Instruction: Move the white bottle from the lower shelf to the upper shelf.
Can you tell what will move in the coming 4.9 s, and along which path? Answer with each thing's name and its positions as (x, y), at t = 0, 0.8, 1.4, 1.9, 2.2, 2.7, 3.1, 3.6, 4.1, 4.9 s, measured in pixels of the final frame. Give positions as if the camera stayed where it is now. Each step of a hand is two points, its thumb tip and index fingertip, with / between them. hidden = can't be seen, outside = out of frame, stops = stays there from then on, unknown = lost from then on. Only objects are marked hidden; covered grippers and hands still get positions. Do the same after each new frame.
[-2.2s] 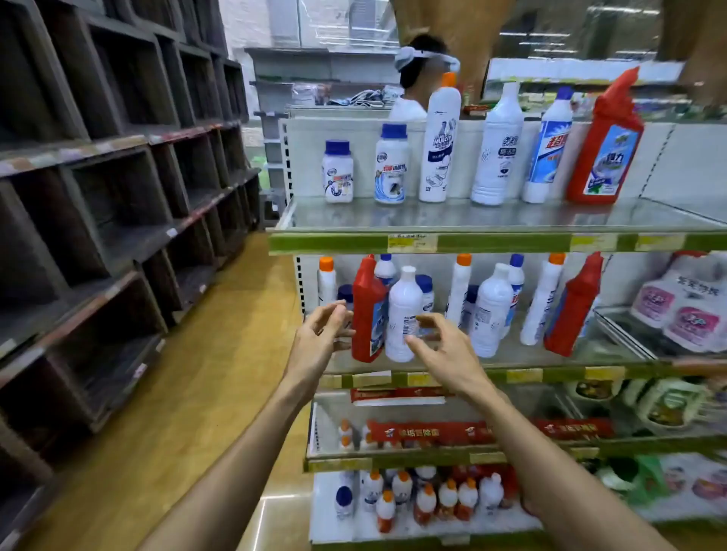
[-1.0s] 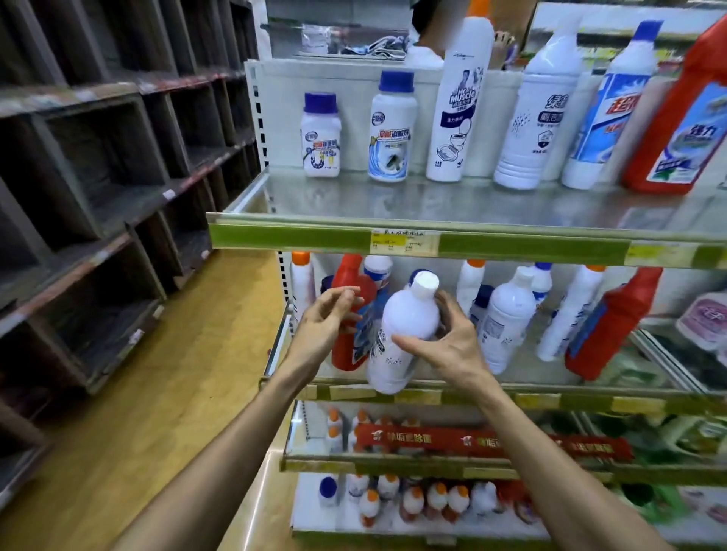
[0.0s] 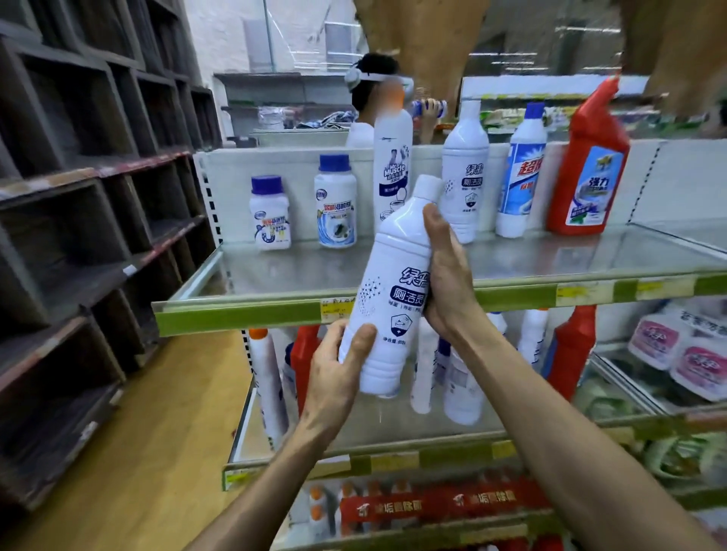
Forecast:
white ribbed bottle with white cap: (394, 290) (489, 167) (490, 180) (491, 181) (504, 177) stops
white ribbed bottle with white cap: (466, 381) (466, 381) (466, 381) (466, 381) (466, 381) (466, 381) (469, 370) (460, 383) (451, 348) (453, 279)
left hand: (371, 322)/(375, 321) (496, 235)/(485, 218) (494, 238)/(481, 221) (499, 239)/(492, 219) (477, 199)/(462, 190) (434, 309)/(450, 315) (426, 353)/(438, 360) (412, 352)/(428, 359) (417, 354)/(438, 350) (422, 299)/(501, 317)
right hand: (417, 205)/(400, 227) (495, 93)/(497, 95) (489, 131)/(491, 124) (491, 135)/(492, 127) (541, 141)/(533, 141) (539, 288)/(523, 302) (465, 356)/(484, 331) (449, 393)/(470, 344) (474, 344)/(479, 291) (471, 178)/(433, 199)

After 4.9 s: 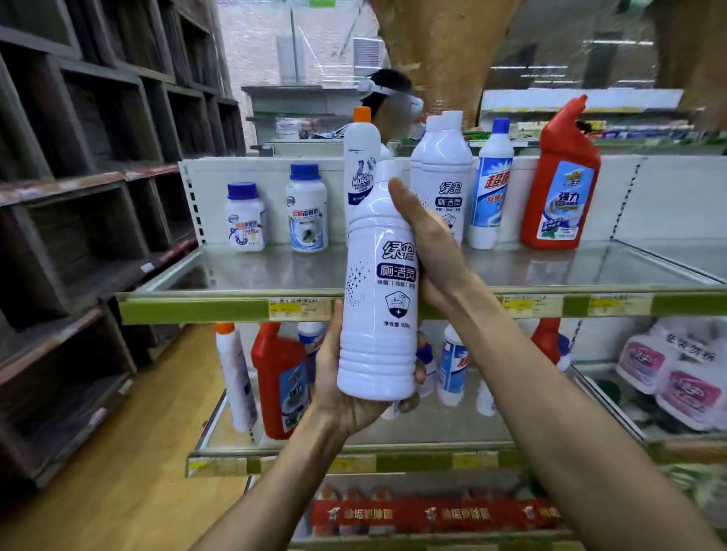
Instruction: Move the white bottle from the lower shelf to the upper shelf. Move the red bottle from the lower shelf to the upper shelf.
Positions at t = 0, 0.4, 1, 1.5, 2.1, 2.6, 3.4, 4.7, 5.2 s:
white ribbed bottle with white cap: (382, 284) (410, 242) (466, 185) (457, 201) (462, 202) stops
red angled-neck cleaner bottle: (281, 381) (281, 381) (281, 381) (281, 381) (281, 381) (281, 381) (281, 381) (220, 312) (213, 259)
left hand: (347, 301)/(413, 321) (425, 293)/(411, 279) (472, 247)/(459, 223) (467, 253)/(444, 227) (479, 251)/(444, 220) (358, 287)/(376, 291) (213, 346)/(231, 352) (172, 313)/(219, 331) (188, 262)/(260, 285)
right hand: (386, 189)/(362, 207) (410, 161)/(404, 162) (477, 88)/(468, 113) (463, 118)/(456, 136) (472, 117)/(467, 135) (484, 248)/(471, 259) (286, 359)/(289, 355) (202, 255)/(213, 220) (136, 146)/(195, 162)

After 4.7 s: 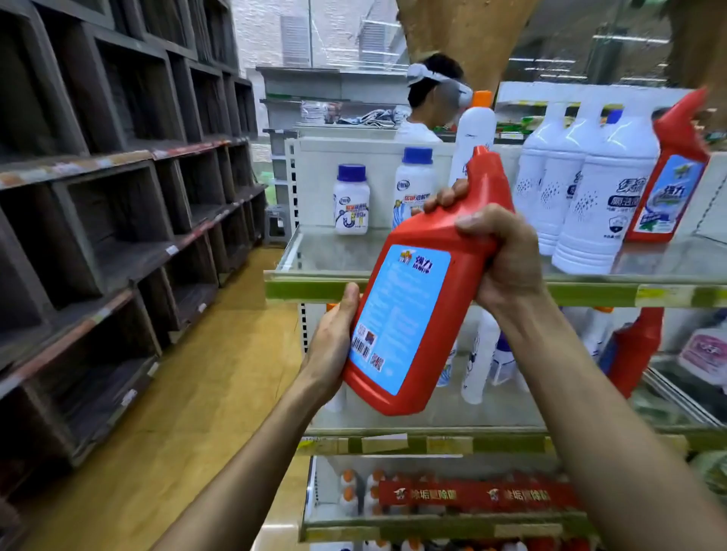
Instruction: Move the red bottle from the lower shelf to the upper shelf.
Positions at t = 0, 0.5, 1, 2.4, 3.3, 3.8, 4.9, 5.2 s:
red angled-neck cleaner bottle: (423, 290) (431, 238) (450, 218) outside (691, 183) (685, 179) stops
red angled-neck cleaner bottle: (633, 352) (633, 352) (633, 352) (633, 352) (633, 352) (633, 352) (633, 352) (649, 362)
left hand: (362, 289)/(392, 309) (414, 239)/(429, 266) (422, 212)/(457, 234) outside (717, 200)/(696, 195) (712, 195)/(692, 192) (700, 331)/(706, 346) (659, 364)/(628, 351)
right hand: (456, 231)/(452, 197) (457, 117)/(432, 138) (435, 112)/(460, 120) outside outside outside outside (702, 331)/(691, 336)

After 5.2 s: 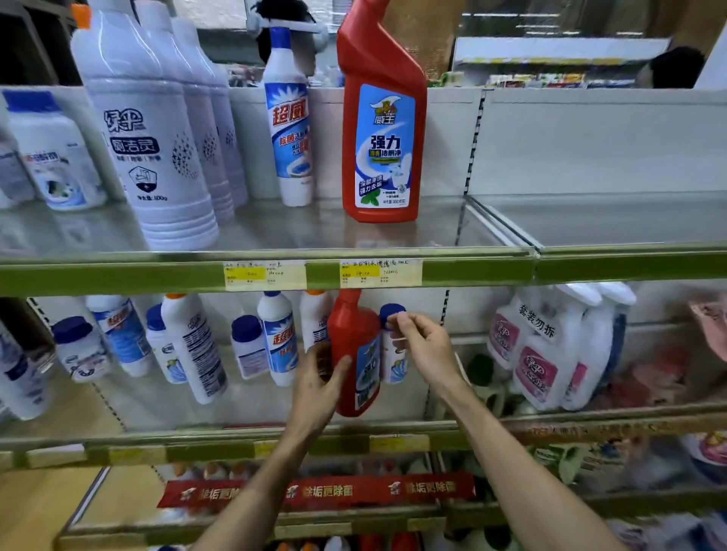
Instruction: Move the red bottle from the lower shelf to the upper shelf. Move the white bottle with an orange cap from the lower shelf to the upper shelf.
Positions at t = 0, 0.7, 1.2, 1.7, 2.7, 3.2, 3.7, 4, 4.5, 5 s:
red angled-neck cleaner bottle: (354, 354) (367, 360) (358, 399) (295, 415) (405, 89) (393, 121) (396, 138) stops
white Mr Muscle bottle with orange cap: (315, 324) (315, 324) (315, 324) (315, 324) (315, 324) (315, 324) (315, 324) (315, 324) (313, 341) (269, 368)
left hand: (351, 358)/(336, 342) (367, 368)/(351, 349) (346, 430)/(345, 403) (244, 480)/(267, 437) (394, 117)/(385, 107) (383, 143)/(375, 134) (304, 212)/(328, 215) (262, 305)/(291, 323) (256, 357)/(273, 359) (237, 369)/(256, 368)
right hand: (400, 316)/(387, 322) (377, 302)/(371, 304) (367, 337)/(361, 341) (293, 343)/(306, 343) (466, 3)/(437, 39) (445, 64)/(420, 84) (433, 162)/(427, 171) (342, 322)/(338, 348) (283, 325)/(332, 296) (248, 382)/(249, 348)

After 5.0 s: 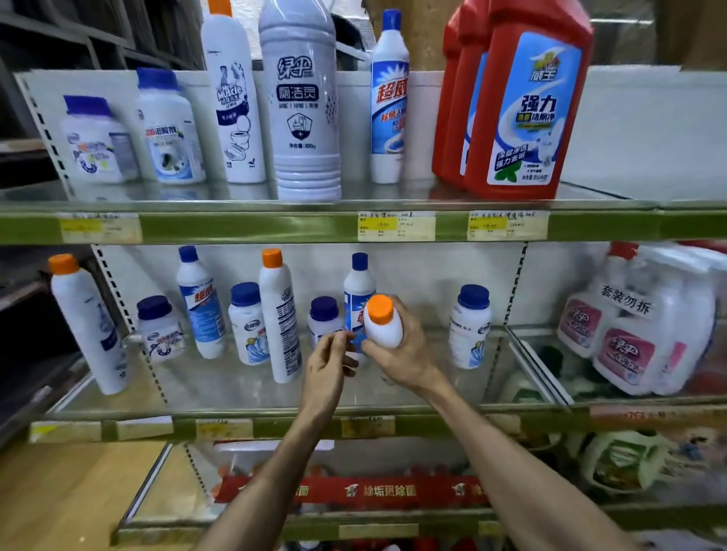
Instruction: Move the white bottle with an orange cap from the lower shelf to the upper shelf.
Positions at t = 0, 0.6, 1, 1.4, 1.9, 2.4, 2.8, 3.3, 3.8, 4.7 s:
white Mr Muscle bottle with orange cap: (383, 326) (394, 219) (348, 178) (199, 103) (163, 35) (227, 105) (238, 108) (240, 102) stops
white Mr Muscle bottle with orange cap: (279, 316) (279, 316) (279, 316) (279, 316) (279, 316) (279, 316) (279, 316) (279, 316) (279, 316) (263, 329)
left hand: (341, 333)/(355, 335) (329, 233)/(404, 244) (285, 162)/(383, 211) (174, 87)/(217, 161) (154, 78)/(168, 79) (213, 122)/(214, 121) (226, 122)/(224, 119) (97, 81)/(106, 76) (95, 225)/(129, 243) (257, 356)/(260, 338)
right hand: (358, 342)/(365, 305) (404, 73)/(372, 84) (349, 1)/(315, 14) outside outside outside outside outside (186, 225)/(182, 239) (234, 303)/(237, 283)

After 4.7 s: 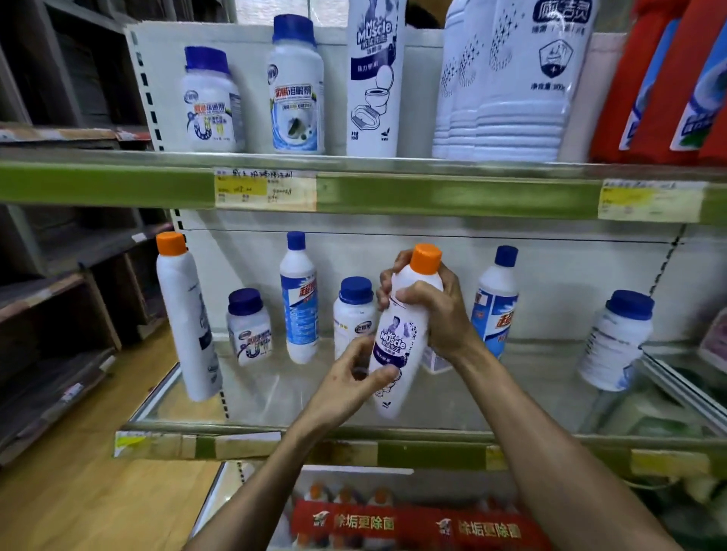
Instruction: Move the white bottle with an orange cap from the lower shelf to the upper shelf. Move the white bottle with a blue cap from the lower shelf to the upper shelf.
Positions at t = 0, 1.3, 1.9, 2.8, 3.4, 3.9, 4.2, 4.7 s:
white Mr Muscle bottle with orange cap: (402, 332) (402, 40) (383, 37) (380, 61) stops
left hand: (397, 365)/(389, 343) outside/(439, 5) (394, 40)/(373, 33) (373, 55)/(350, 36) (246, 153)/(280, 163) (316, 284)/(333, 303) (332, 329)/(333, 332) (360, 371)/(335, 331)
right hand: (395, 296)/(392, 273) outside outside outside outside/(370, 4) (370, 268)/(359, 271) (356, 289)/(373, 272) (338, 314)/(347, 285)

